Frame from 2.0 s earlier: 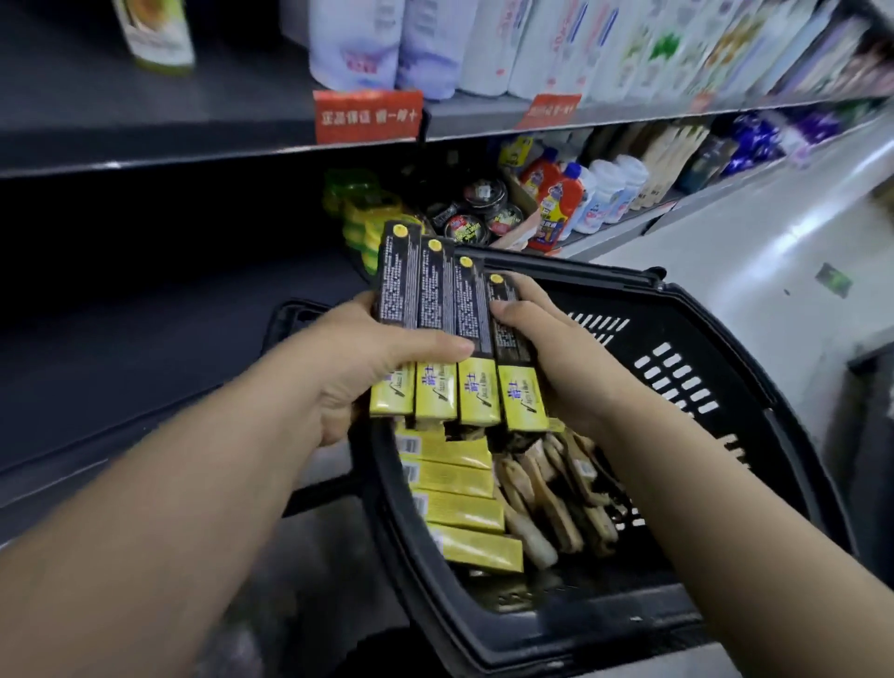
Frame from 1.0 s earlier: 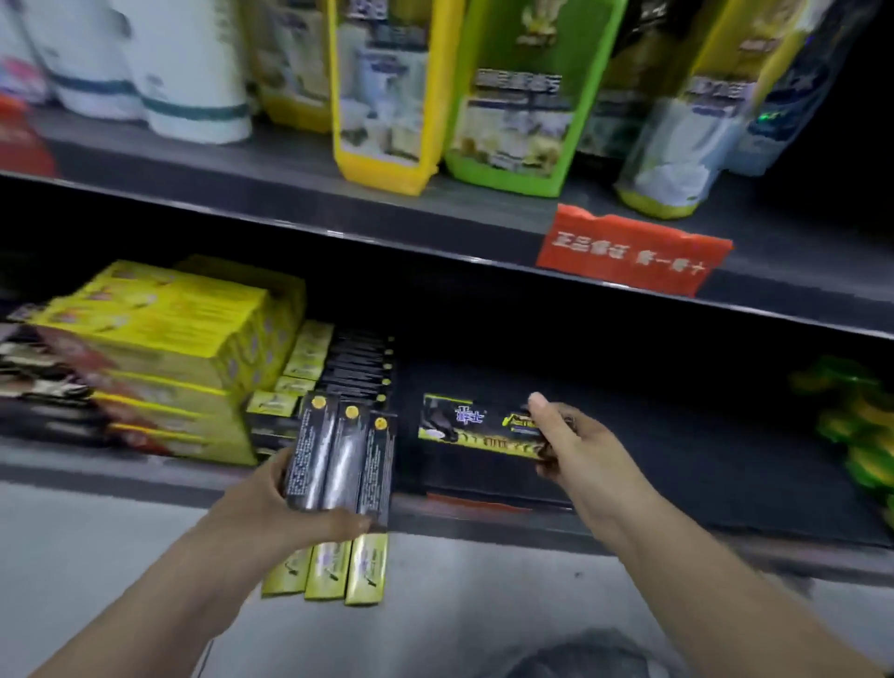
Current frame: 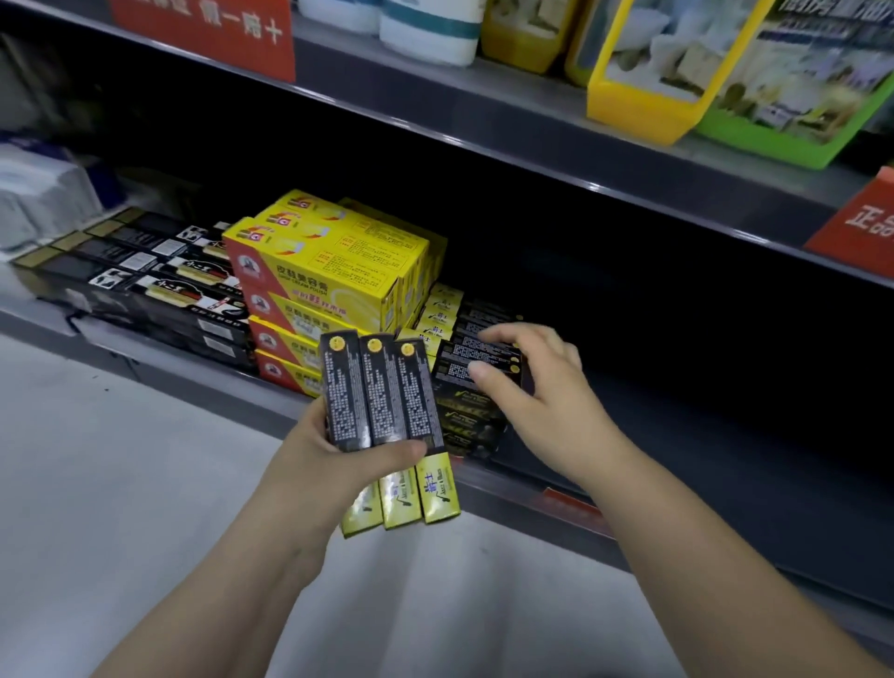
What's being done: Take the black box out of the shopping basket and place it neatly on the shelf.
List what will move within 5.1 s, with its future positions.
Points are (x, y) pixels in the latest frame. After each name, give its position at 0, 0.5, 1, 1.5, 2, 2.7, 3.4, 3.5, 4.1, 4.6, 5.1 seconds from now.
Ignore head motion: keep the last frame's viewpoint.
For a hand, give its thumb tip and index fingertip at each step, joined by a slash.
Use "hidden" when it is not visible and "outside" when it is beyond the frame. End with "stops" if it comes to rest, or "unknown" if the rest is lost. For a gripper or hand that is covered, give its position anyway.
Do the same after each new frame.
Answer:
slim black and yellow box: (426, 428) (509, 370) (469, 337) (477, 338) stops
slim black and yellow box: (390, 429) (400, 423) (420, 427) (424, 428) (531, 316) (469, 316) (482, 323) stops
slim black and yellow box: (351, 431) (361, 427) (380, 432) (386, 434) (383, 423) (419, 411) (498, 291) (482, 302) stops
left hand: (431, 461)/(399, 397) (435, 448)/(407, 394) (449, 451)/(417, 395) (454, 454)/(429, 400) (432, 401)/(419, 386) (444, 417)/(436, 379) (448, 405)/(443, 368) (450, 410)/(443, 368) (514, 416)/(528, 378) outside unknown
right hand: (466, 364)/(470, 329) (525, 356)/(532, 314) (476, 330)/(486, 339) (468, 341)/(474, 315) (549, 296)/(558, 287) (454, 369)/(443, 289) (526, 303)/(522, 279) (509, 310)/(501, 291) (594, 373)/(578, 336) outside outside

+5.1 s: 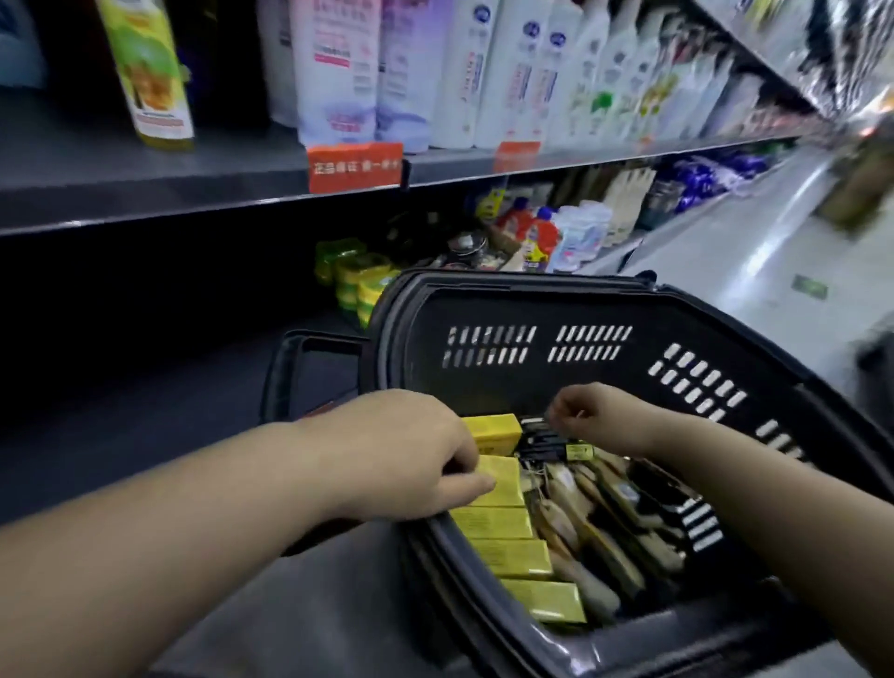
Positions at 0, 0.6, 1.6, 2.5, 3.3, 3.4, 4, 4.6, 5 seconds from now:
slim black and yellow box: hidden (530, 442) (469, 388) outside outside outside outside outside outside
left hand: (502, 474)/(450, 481) (508, 414)/(475, 434) (492, 348)/(477, 363) outside outside outside outside outside outside
right hand: (550, 423)/(548, 426) (548, 469)/(545, 430) (545, 456)/(545, 455) outside outside outside unknown

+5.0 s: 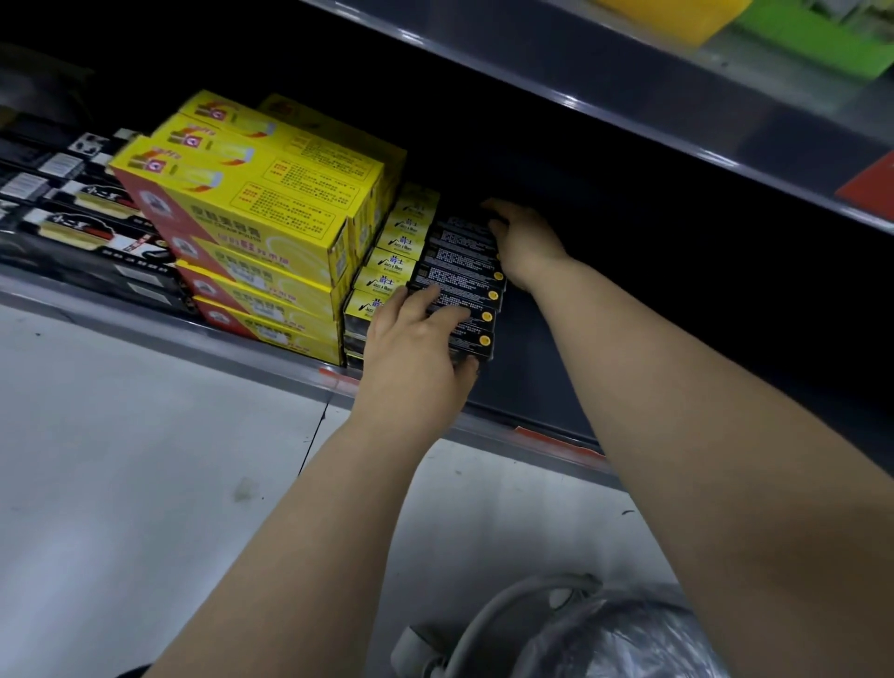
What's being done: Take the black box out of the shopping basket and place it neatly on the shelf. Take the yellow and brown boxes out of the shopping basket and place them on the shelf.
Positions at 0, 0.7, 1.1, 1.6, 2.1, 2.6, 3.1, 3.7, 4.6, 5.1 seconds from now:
left hand: (473, 347)/(467, 293) (822, 450)/(839, 415) outside outside outside outside outside outside outside outside
right hand: (493, 214)/(482, 196) outside outside outside outside outside outside outside outside unknown

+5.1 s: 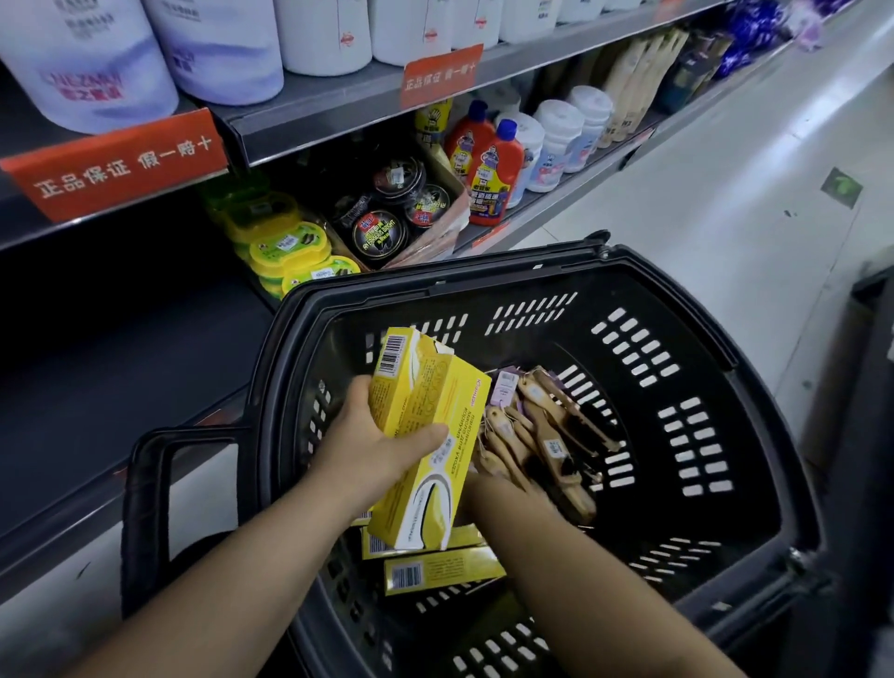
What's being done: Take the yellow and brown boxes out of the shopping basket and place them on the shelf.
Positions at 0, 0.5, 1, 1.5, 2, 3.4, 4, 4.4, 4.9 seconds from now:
yellow leather care box: (395, 405) (386, 384) (292, 452) hidden outside outside outside outside hidden
yellow leather care box: (433, 450) (432, 432) (409, 460) outside outside outside outside outside hidden
yellow leather care box: hidden (483, 478) (429, 413) hidden outside hidden hidden hidden hidden
left hand: (444, 421)/(396, 380) (433, 402)/(394, 373) (397, 359)/(408, 383) outside/(144, 420) outside outside outside outside outside

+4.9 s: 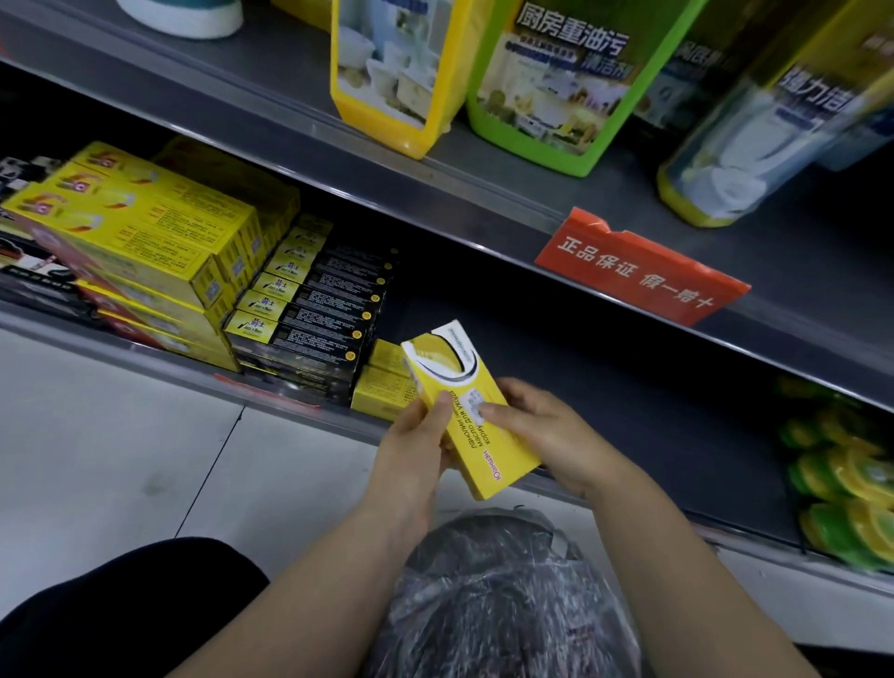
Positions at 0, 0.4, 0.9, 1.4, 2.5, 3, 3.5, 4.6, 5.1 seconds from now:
yellow leather care box: (469, 408) (501, 423) (506, 330) (429, 342) hidden hidden hidden hidden hidden
left hand: (449, 396)/(466, 394) (496, 402)/(487, 357) (440, 409)/(420, 374) (439, 431)/(423, 387) outside outside outside outside outside
right hand: (474, 405)/(466, 386) (500, 365)/(514, 316) (539, 345)/(547, 332) (471, 368)/(462, 338) outside outside outside outside outside

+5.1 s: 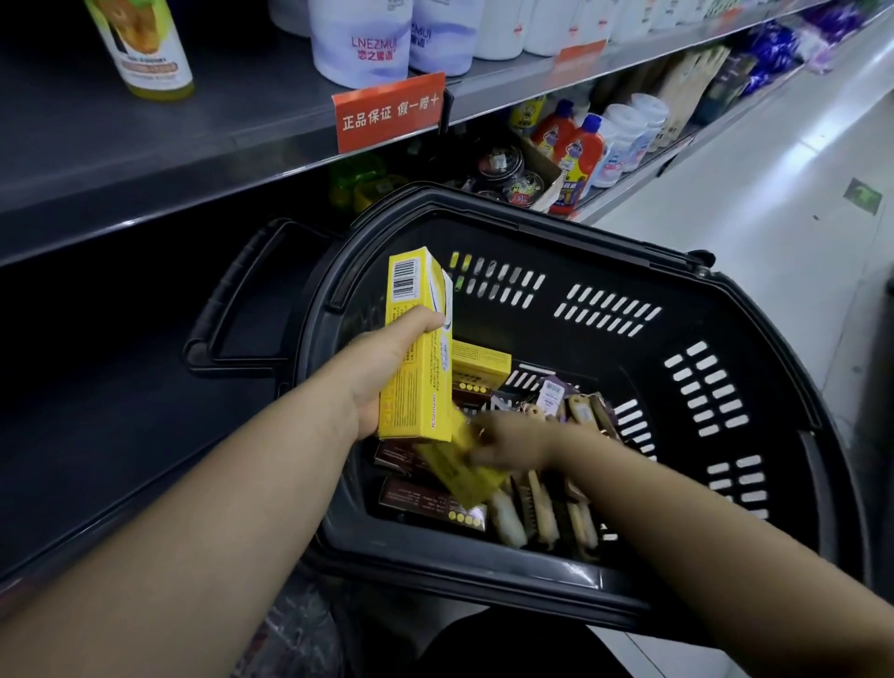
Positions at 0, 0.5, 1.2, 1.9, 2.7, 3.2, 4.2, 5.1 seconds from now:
yellow leather care box: (416, 347) (406, 353) (399, 345) (398, 333) (26, 431) outside outside outside
yellow leather care box: (458, 459) (460, 330) (458, 346) (460, 319) hidden outside outside outside
yellow leather care box: (479, 363) hidden hidden (520, 331) (252, 305) outside outside outside
left hand: (447, 321)/(449, 346) (466, 323)/(458, 345) (449, 333)/(411, 312) (456, 319)/(405, 300) (55, 363)/(132, 344) outside outside outside
right hand: (463, 457)/(468, 438) (473, 327)/(473, 335) (470, 357)/(470, 339) (520, 328)/(526, 331) (179, 256)/(178, 286) outside outside outside

